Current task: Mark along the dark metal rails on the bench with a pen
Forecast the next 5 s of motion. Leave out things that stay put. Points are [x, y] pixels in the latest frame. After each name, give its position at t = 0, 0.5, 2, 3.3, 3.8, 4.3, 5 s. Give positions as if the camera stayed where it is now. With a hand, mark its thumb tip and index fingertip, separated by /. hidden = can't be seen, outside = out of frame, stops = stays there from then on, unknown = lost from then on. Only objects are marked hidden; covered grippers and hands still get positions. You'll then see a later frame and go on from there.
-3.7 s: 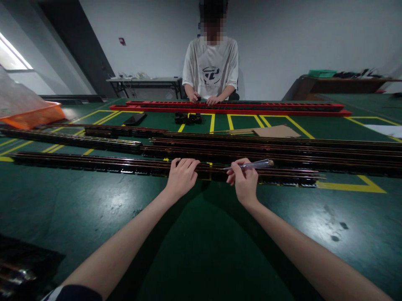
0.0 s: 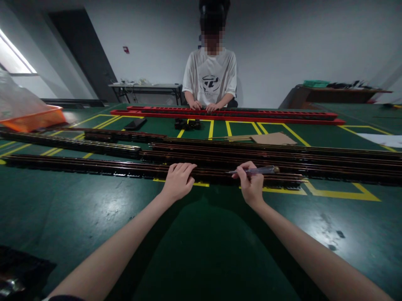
clear pen-like tool: [256, 171] [255, 170] [254, 165] [256, 163] [256, 162] [256, 162] [252, 163]
long dark rail with copper strips: [155, 171] [152, 171] [152, 171] [147, 171] [145, 171] stops
left hand: [191, 175]/[196, 167] [199, 176]/[196, 167] [199, 176]/[196, 167] [190, 174]/[198, 167] [187, 174]/[197, 166] [187, 174]/[195, 166] [183, 174]/[195, 166]

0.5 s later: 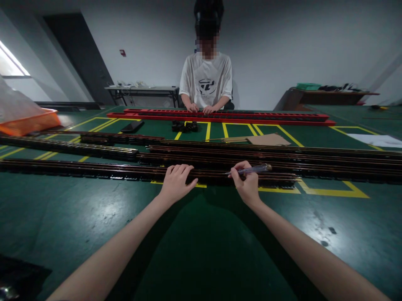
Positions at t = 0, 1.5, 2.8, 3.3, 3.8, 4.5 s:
long dark rail with copper strips: [150, 173] [150, 173] [144, 173] [143, 173] stops
left hand: [196, 178]/[193, 168] [197, 177]/[194, 169] [187, 175]/[195, 168] [184, 175]/[194, 168] [185, 175]/[193, 167] [181, 175]/[193, 168]

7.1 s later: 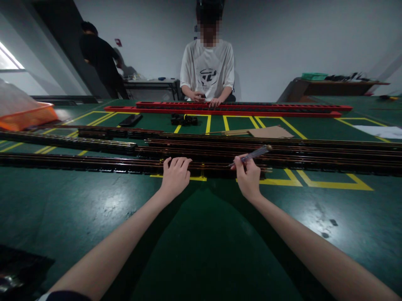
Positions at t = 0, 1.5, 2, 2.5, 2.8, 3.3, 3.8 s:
left hand: [186, 169]/[191, 162] [195, 171]/[192, 161] [196, 171]/[192, 162] [191, 170]/[191, 162] [188, 169]/[192, 161] stops

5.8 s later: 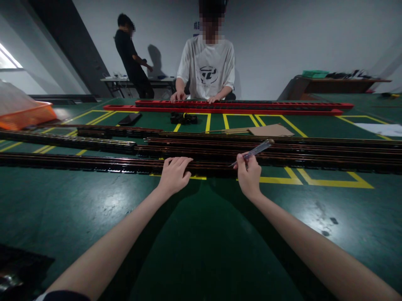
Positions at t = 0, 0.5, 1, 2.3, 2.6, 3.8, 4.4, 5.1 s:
clear pen-like tool: [254, 152] [255, 152] [254, 152] [256, 151] [256, 151] [267, 151] [247, 163] [232, 180]
right hand: [239, 155]/[237, 160] [239, 155]/[237, 160] [238, 155]/[236, 160] [242, 154]/[239, 159] [242, 154]/[239, 158] [255, 152]/[252, 158] [232, 161]/[233, 167] [223, 166]/[218, 167]

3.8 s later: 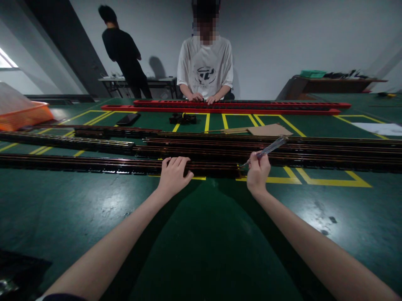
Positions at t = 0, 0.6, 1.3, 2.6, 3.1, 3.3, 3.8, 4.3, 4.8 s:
clear pen-like tool: [266, 150] [247, 163] [232, 180] [218, 176] [217, 175] [218, 176] stops
long dark rail with copper strips: [119, 166] [118, 165] [117, 165] [116, 165] [119, 166] [124, 165] [127, 166] [127, 166] [137, 168]
right hand: [254, 152]/[251, 157] [231, 161]/[232, 167] [222, 166]/[217, 167] [218, 171]/[220, 165] [218, 172]/[219, 162] [224, 173]/[219, 165] [221, 174]/[219, 168] [216, 172]/[219, 166] [228, 172]/[220, 167]

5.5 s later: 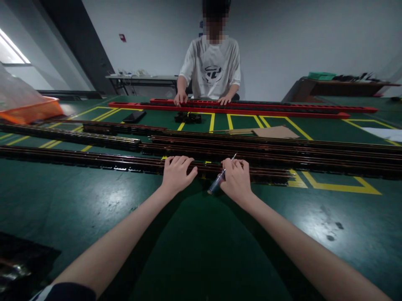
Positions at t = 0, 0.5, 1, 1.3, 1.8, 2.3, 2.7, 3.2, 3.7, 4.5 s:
long dark rail with copper strips: [144, 165] [153, 165] [159, 166] [166, 167] [166, 167] [177, 168] [177, 168] [177, 168] [185, 169] [193, 171]
right hand: [225, 174]/[221, 167] [227, 176]/[221, 168] [226, 173]/[220, 168] [230, 170]/[223, 168] [219, 172]/[220, 166] [228, 173]/[221, 168] [225, 176]/[219, 169] [215, 172]/[219, 167] [221, 174]/[218, 169] [215, 174]/[217, 169]

